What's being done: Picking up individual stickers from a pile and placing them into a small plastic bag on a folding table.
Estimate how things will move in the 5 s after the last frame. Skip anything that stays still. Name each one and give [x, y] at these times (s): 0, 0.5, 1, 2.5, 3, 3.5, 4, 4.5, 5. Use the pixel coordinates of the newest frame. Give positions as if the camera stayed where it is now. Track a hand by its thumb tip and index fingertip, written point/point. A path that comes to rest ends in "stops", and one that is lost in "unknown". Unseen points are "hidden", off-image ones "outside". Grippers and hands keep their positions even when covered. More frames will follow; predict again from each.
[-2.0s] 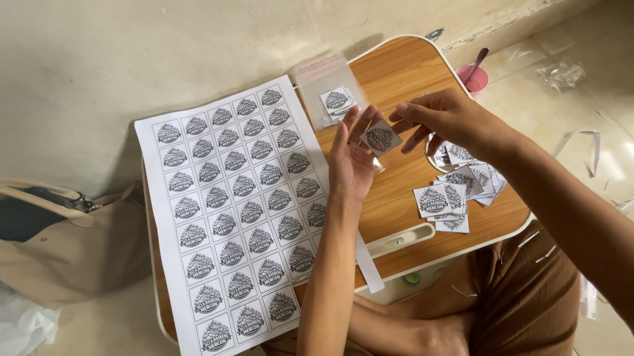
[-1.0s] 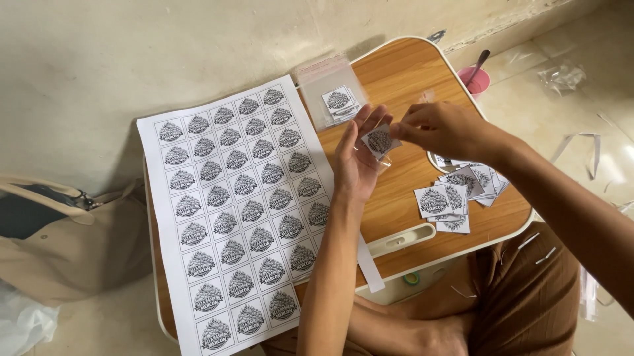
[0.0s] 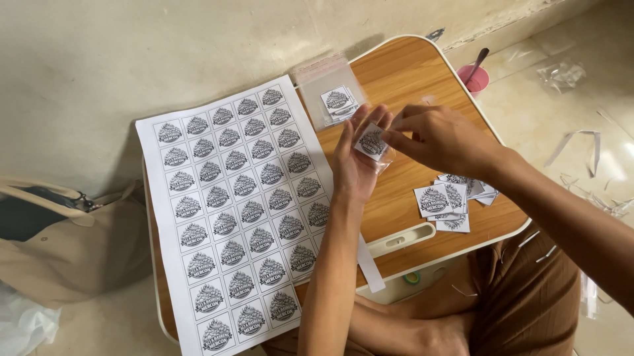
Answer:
clear plastic bag with one sticker: [384, 133] [398, 96] [397, 97] [399, 124] [400, 114] [388, 59] [332, 87] stops
left hand: [347, 118]/[364, 104] [369, 126]/[373, 109] [367, 127]/[367, 110] [337, 118]/[360, 109] [373, 127]/[371, 121] [361, 134]/[357, 117] [344, 140]/[343, 124] [317, 132]/[320, 121] [329, 120]/[316, 110]
right hand: [388, 138]/[389, 140] [414, 101]/[410, 102] [412, 104]/[405, 112] [418, 135]/[410, 136] [427, 136]/[420, 128] [420, 71]/[414, 68] [358, 79]/[357, 81] [374, 79]/[373, 84] [387, 67]/[379, 72]

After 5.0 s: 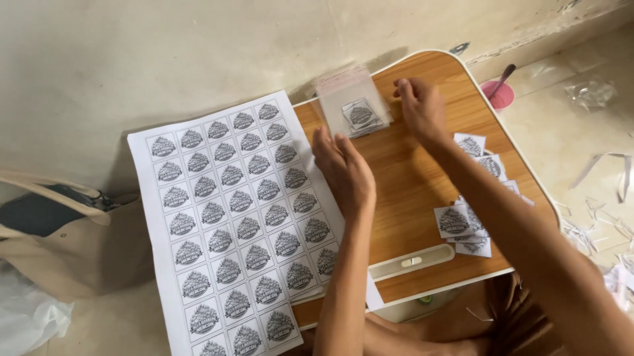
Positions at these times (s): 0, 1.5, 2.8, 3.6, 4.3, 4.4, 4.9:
left hand: [339, 135]/[327, 125] [318, 96]/[318, 100] [302, 103]/[303, 107] [316, 100]/[312, 109] [321, 93]/[318, 103] [316, 97]/[314, 106] [327, 91]/[319, 101]
right hand: [401, 82]/[392, 86] [422, 72]/[392, 83] [410, 77]/[384, 84] [402, 79]/[380, 88] [400, 81]/[378, 91] [400, 80]/[378, 90] [399, 81]/[372, 95]

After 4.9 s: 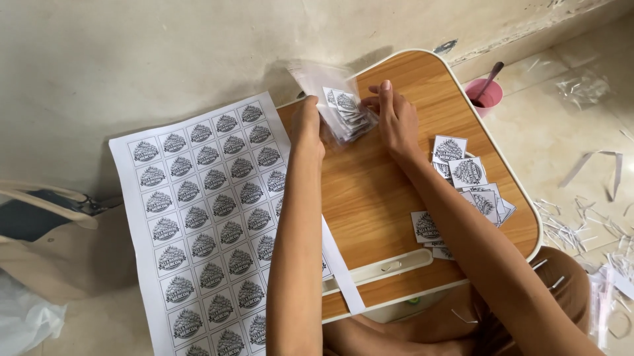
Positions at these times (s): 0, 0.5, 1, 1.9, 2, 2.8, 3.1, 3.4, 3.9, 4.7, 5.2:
stack of clear plastic bags with stickers: [337, 104] [338, 114] [338, 113] [338, 112] [338, 108] [348, 98] [349, 98] [349, 102] [350, 106] [351, 106] [344, 95]
left hand: [319, 93]/[313, 103] [312, 98]/[304, 114] [302, 111]/[305, 131] [335, 107]/[327, 117] [337, 113]/[331, 115] [326, 113]/[325, 99] [334, 114]/[326, 94] [350, 108]/[312, 75] [354, 105]/[333, 81] [348, 108]/[343, 98] [334, 94]/[328, 87]
right hand: [388, 83]/[364, 97] [364, 98]/[365, 117] [369, 118]/[366, 102] [371, 118]/[366, 103] [367, 117]/[365, 97] [369, 93]/[363, 89] [364, 97]/[363, 73] [368, 82]/[364, 44] [361, 80]/[361, 49] [341, 92]/[347, 90] [365, 109]/[368, 84]

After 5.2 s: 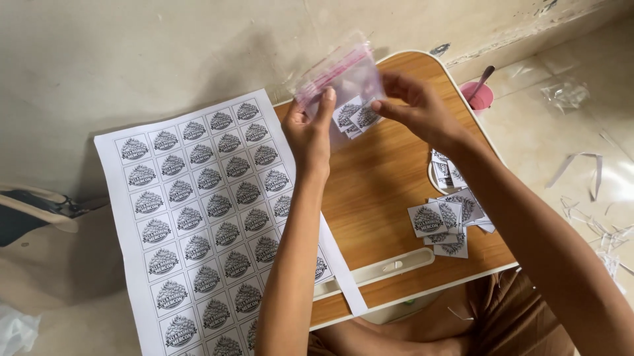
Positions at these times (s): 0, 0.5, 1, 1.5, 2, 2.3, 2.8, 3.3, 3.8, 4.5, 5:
stack of clear plastic bags with stickers: [343, 93] [362, 115] [358, 108] [358, 116] [358, 117] [366, 108] [370, 107] [354, 110] [352, 107] [359, 108] [364, 120]
clear plastic bag with one sticker: hidden hidden hidden [357, 100] [336, 72] [298, 68] [369, 122] [350, 113] hidden hidden hidden
left hand: [334, 91]/[326, 84] [356, 120]/[329, 88] [355, 108]/[337, 87] [318, 72]/[324, 62] [287, 52]/[290, 40] [250, 46]/[255, 32] [333, 83]/[339, 75] [301, 94]/[301, 90] [313, 89]/[294, 81] [344, 126]/[341, 115] [363, 130]/[340, 105]
right hand: [364, 107]/[367, 82] [361, 123]/[365, 81] [361, 124]/[363, 126] [363, 126]/[372, 133] [366, 126]/[364, 129] [373, 119]/[371, 116] [377, 112]/[375, 107] [372, 109]/[369, 107] [343, 122]/[348, 127] [355, 126]/[364, 95] [383, 103]/[366, 74]

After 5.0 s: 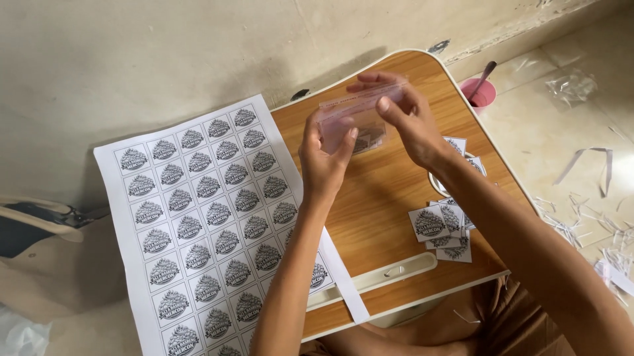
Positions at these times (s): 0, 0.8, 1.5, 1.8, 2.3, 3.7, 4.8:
stack of clear plastic bags with stickers: [359, 121] [354, 127] [355, 115] [360, 120] [346, 117] [345, 108] [354, 124]
left hand: [358, 131]/[334, 106] [353, 127]/[352, 119] [352, 125]/[347, 112] [360, 127]/[357, 114] [339, 125]/[336, 115] [342, 134]/[341, 131] [348, 142]/[344, 121]
right hand: [376, 103]/[359, 74] [347, 120]/[345, 114] [376, 125]/[372, 120] [370, 120]/[371, 113] [373, 130]/[369, 120] [360, 143]/[370, 98] [365, 150]/[377, 134]

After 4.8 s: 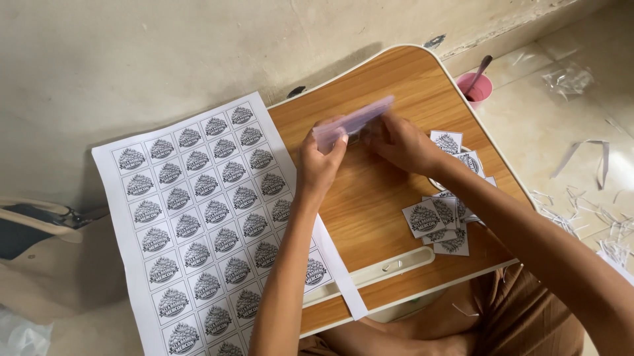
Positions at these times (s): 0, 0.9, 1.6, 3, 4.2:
stack of clear plastic bags with stickers: [353, 123] [332, 104] [325, 110] stops
left hand: [347, 140]/[342, 119] [332, 115]/[314, 108] [285, 113]/[281, 114] [281, 113]/[289, 123] [237, 354]/[225, 315]
right hand: [364, 148]/[376, 132] [363, 119]/[364, 114] [365, 99]/[370, 90] [386, 98]/[382, 95] [595, 239]/outside

